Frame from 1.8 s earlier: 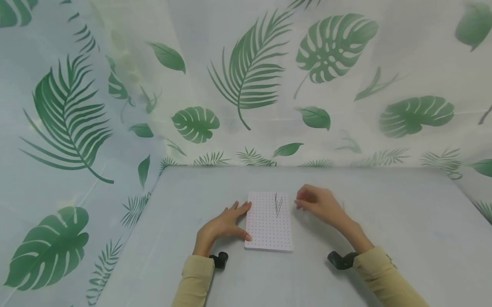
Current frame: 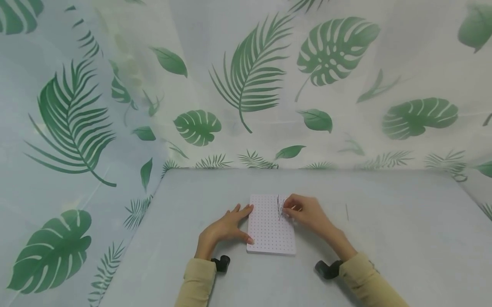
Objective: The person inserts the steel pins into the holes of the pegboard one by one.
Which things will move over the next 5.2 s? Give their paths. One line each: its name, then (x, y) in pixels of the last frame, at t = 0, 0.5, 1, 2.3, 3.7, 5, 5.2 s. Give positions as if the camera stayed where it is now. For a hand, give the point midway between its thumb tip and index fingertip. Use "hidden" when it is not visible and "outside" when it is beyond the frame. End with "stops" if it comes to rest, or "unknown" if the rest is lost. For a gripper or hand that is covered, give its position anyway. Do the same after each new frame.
thin steel pin: (347, 211) (347, 211) (347, 211) hidden hidden (331, 203) (330, 204)
right hand: (292, 210) (299, 209) (310, 208) (350, 204) (356, 206) (341, 201) (338, 201)

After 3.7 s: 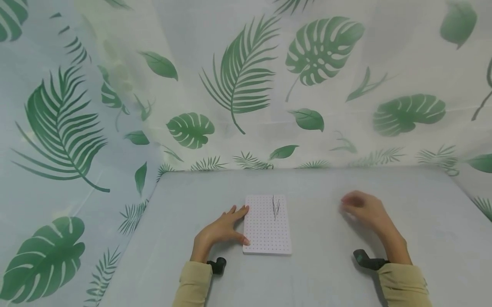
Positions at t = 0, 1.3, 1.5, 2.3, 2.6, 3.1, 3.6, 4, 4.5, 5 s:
thin steel pin: hidden (325, 201) (323, 202) (305, 205) (298, 208) (288, 210) (280, 211) stops
right hand: (350, 204) (335, 199) (332, 199) (315, 202) (309, 204) (298, 207) (290, 212) (288, 212) (288, 213) (317, 196)

